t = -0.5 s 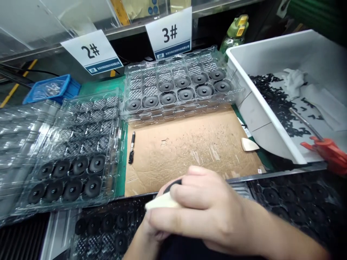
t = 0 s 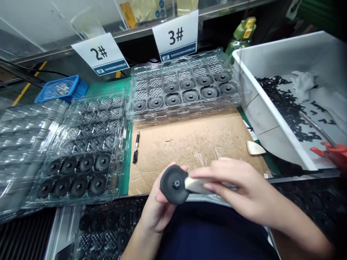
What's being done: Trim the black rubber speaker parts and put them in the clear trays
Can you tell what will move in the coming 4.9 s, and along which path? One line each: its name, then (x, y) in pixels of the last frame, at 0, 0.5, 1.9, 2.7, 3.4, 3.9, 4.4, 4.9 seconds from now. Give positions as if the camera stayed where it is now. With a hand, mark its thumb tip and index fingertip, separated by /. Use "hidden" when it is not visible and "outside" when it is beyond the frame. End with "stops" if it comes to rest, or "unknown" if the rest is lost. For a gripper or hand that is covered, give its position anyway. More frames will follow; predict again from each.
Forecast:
black rubber speaker disc: (176, 184) hidden (175, 182) (171, 169) (150, 87) (154, 91) stops
white wedge-shaped sponge: (198, 185) (177, 180) (198, 164) hidden hidden hidden (198, 164) (198, 164)
right hand: (203, 187)/(186, 181) (207, 198)/(194, 176) (205, 171)/(199, 160) (184, 154)/(182, 163) (179, 124)/(179, 135) (176, 125)/(178, 133) (176, 136)/(176, 133) (215, 167)/(208, 158)

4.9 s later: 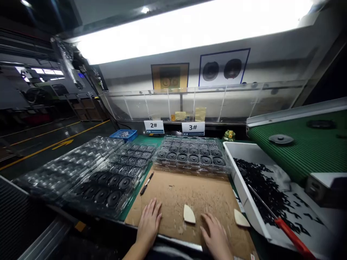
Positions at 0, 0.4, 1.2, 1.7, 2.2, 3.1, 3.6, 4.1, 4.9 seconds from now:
black rubber speaker disc: (281, 139) (281, 139) (281, 139) (281, 139) (281, 139) (281, 139) (263, 148) (204, 242) (165, 210)
right hand: (204, 227)/(201, 216) (205, 227)/(202, 212) (208, 220)/(203, 216) (208, 220)/(203, 217) (204, 216)/(207, 214) (212, 190)/(206, 184) (241, 145)/(244, 141) (204, 214)/(192, 223) (185, 214)/(187, 207)

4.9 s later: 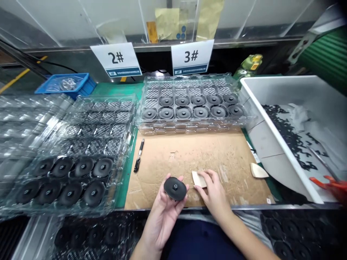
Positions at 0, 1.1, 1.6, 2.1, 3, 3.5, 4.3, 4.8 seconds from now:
white wedge-shaped sponge: (199, 180) (204, 212) (237, 199) (204, 191) (205, 182) (231, 181) (217, 185) (243, 180)
black rubber speaker disc: (175, 188) (200, 196) (211, 202) (211, 207) (206, 202) (209, 207) (205, 192) (206, 190)
left hand: (164, 190)/(169, 176) (208, 208)/(198, 180) (221, 212)/(208, 179) (213, 207)/(209, 181) (204, 199)/(199, 179) (203, 212)/(206, 180) (202, 201)/(195, 173) (211, 205)/(198, 171)
right hand: (199, 183)/(199, 174) (221, 223)/(204, 203) (244, 213)/(225, 197) (229, 194)/(208, 189) (218, 201)/(201, 185) (239, 187)/(228, 174) (227, 197)/(214, 181) (247, 182)/(241, 167)

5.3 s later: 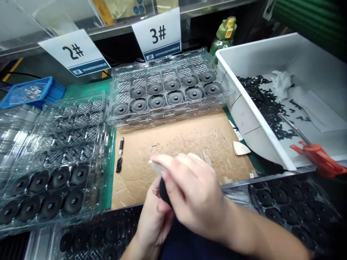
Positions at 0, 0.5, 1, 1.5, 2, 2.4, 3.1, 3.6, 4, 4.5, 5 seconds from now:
white wedge-shaped sponge: (157, 167) (148, 196) (193, 179) (157, 209) (179, 183) (189, 177) (147, 188) (158, 176) (197, 190) (149, 186) (169, 200)
black rubber speaker disc: (168, 191) (172, 203) (169, 191) (171, 197) (173, 203) (167, 194) (166, 178) (166, 188) (166, 198) (166, 199) (175, 206)
left hand: (161, 193)/(163, 169) (159, 202)/(172, 171) (149, 199)/(169, 171) unknown
right hand: (169, 188)/(153, 172) (180, 187)/(156, 187) (195, 178)/(187, 171) (179, 214)/(159, 210) (201, 184)/(175, 187) (193, 174)/(185, 170) (168, 201)/(152, 185) (180, 186)/(161, 182) (193, 183)/(187, 178) (182, 194)/(163, 180) (190, 210)/(163, 214)

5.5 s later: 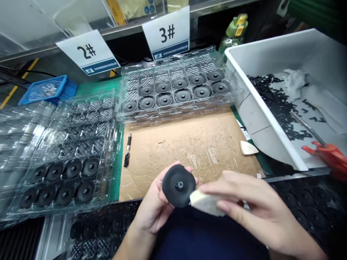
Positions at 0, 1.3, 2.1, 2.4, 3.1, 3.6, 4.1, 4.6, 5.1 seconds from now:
white wedge-shaped sponge: (207, 203) (162, 177) (187, 158) (172, 188) (167, 193) (191, 167) stops
black rubber speaker disc: (179, 186) (182, 191) (180, 194) (185, 203) (178, 183) (166, 189) (184, 182) (188, 198) (193, 199)
left hand: (176, 189)/(180, 164) (181, 185)/(186, 175) (166, 194)/(182, 173) (177, 195)/(185, 178) (173, 189)/(170, 167) (143, 191)/(167, 166) (191, 197)/(156, 162) (196, 215)/(173, 156) (206, 223)/(190, 161)
right hand: (213, 207)/(198, 197) (184, 179)/(166, 177) (190, 159)/(185, 155) (190, 189)/(167, 190) (189, 213)/(169, 198) (195, 168)/(186, 160) (206, 179)/(199, 167) (199, 204)/(189, 192) (205, 211)/(203, 204)

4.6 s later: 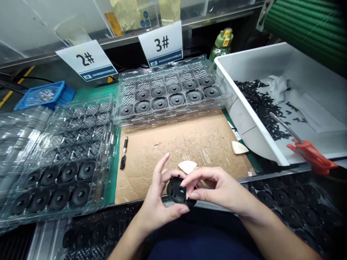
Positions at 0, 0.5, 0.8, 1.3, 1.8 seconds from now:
black rubber speaker disc: (180, 192) (186, 194) (191, 186) (207, 176) (226, 175)
left hand: (187, 208)/(167, 155) (196, 215)/(183, 160) (198, 208)/(181, 157) (212, 195)/(199, 151) (223, 189)/(239, 155)
right hand: (189, 197)/(181, 187) (196, 204)/(194, 198) (201, 194)/(200, 191) (221, 186)/(217, 181) (238, 183)/(238, 182)

